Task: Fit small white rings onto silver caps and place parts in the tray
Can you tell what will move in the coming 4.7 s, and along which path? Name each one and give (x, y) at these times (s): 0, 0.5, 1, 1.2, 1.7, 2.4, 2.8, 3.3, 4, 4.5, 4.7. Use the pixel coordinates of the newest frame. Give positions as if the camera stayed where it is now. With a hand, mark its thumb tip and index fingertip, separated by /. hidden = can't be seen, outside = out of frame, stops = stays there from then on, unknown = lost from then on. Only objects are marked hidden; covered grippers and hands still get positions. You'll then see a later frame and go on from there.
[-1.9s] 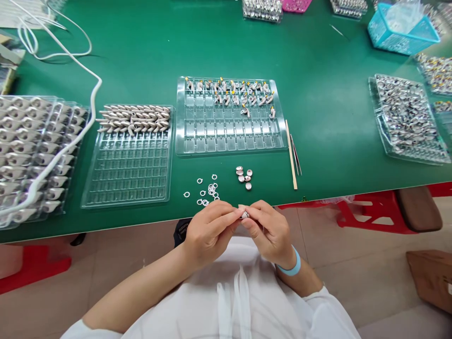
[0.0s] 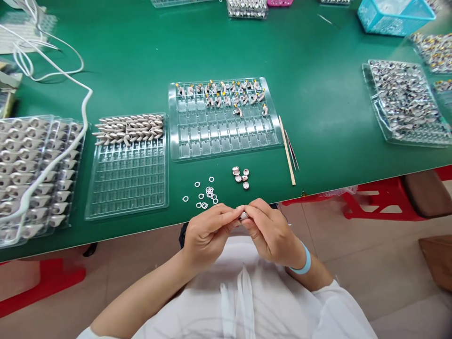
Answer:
small silver earbud-shaped part: (244, 216) (245, 217) (245, 221) (242, 226) (240, 229) (239, 233) (240, 233) (239, 231) (242, 224) (241, 231) (241, 231)
left hand: (236, 223)/(247, 212) (237, 224)/(251, 215) (238, 229)/(248, 217) (240, 232)/(244, 209) (241, 236)/(246, 216) (242, 239)/(248, 220) (243, 238)/(248, 221) (241, 233)/(247, 217) (241, 234)/(246, 210) (238, 236)/(245, 217) (239, 238)/(245, 217)
right hand: (248, 224)/(239, 212) (249, 225)/(239, 212) (248, 228)/(239, 219) (248, 233)/(237, 224) (246, 235)/(237, 227) (245, 240)/(234, 230) (247, 241)/(233, 232) (246, 237)/(233, 230) (249, 230)/(238, 218) (245, 238)/(235, 230) (245, 237)/(234, 228)

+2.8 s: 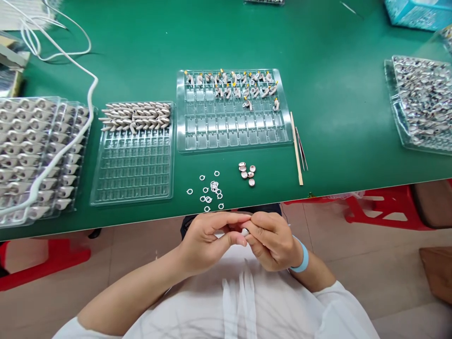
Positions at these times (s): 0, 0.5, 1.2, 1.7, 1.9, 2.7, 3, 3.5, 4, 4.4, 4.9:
small silver earbud-shaped part: (244, 232) (244, 229) (247, 223) (246, 229) (246, 229) (246, 233) (245, 231) (242, 224) (244, 208) (252, 202) (258, 200)
left hand: (247, 237)/(254, 220) (245, 231)/(252, 216) (245, 232)/(251, 209) (242, 234)/(250, 215) (242, 236)/(250, 215) (245, 234)/(255, 220) (242, 232)/(253, 219) (241, 227)/(250, 214) (244, 214)/(243, 195) (249, 209)/(251, 196) (258, 205)/(259, 198)
right hand: (252, 240)/(238, 230) (250, 236)/(238, 228) (254, 229)/(243, 216) (250, 237)/(240, 228) (249, 236)/(238, 225) (252, 241)/(240, 228) (251, 238)/(240, 228) (247, 230)/(236, 219) (251, 214)/(238, 204) (259, 211)/(249, 194) (267, 212)/(262, 196)

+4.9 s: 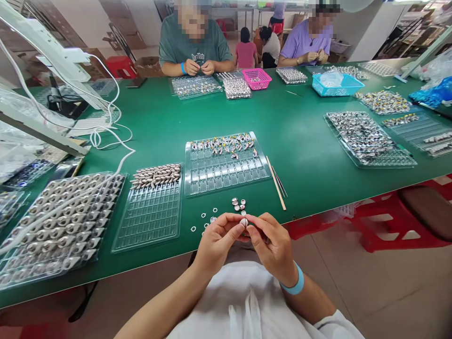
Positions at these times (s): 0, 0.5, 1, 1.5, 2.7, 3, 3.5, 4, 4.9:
left hand: (244, 225)/(246, 221) (252, 224)/(251, 223) (242, 215)/(243, 217) (241, 219)/(244, 216) (242, 220)/(247, 215) (246, 217)/(250, 212) (241, 220)/(247, 211) (243, 216)/(247, 211) (246, 216)/(249, 215)
right hand: (252, 231)/(245, 217) (260, 229)/(253, 217) (250, 219)/(243, 214) (248, 224)/(243, 215) (249, 227)/(246, 217) (252, 221)/(249, 213) (251, 225)/(247, 215) (250, 228)/(246, 215) (252, 230)/(247, 216)

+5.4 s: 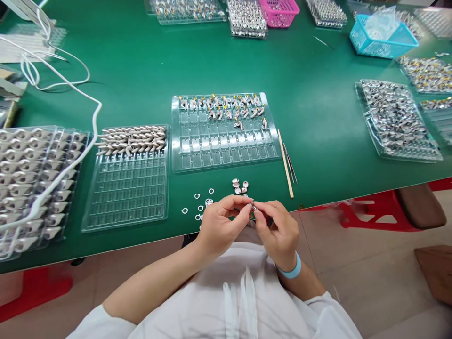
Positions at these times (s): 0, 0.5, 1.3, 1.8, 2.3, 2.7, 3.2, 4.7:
left hand: (251, 208)/(253, 204) (249, 210)/(253, 204) (251, 214)/(255, 209) (250, 212)/(255, 207) (250, 211)/(253, 200) (251, 215)/(255, 207) (250, 217)/(253, 209) (243, 217)/(253, 214)

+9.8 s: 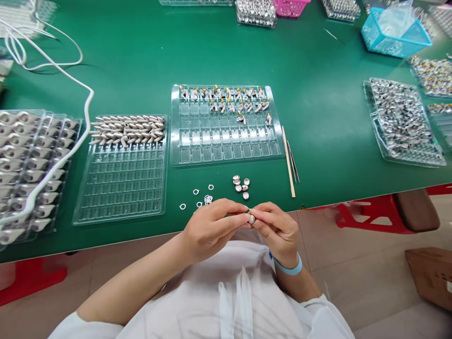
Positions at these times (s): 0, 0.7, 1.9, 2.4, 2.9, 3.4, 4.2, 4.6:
left hand: (239, 220)/(252, 221) (240, 221)/(253, 220) (239, 217)/(252, 211) (237, 216)/(251, 210) (236, 219)/(253, 213) stops
right hand: (257, 223)/(253, 213) (256, 224)/(253, 213) (252, 219)/(247, 212) (248, 220)/(242, 210) (250, 221)/(246, 217) (246, 225)/(244, 216) stops

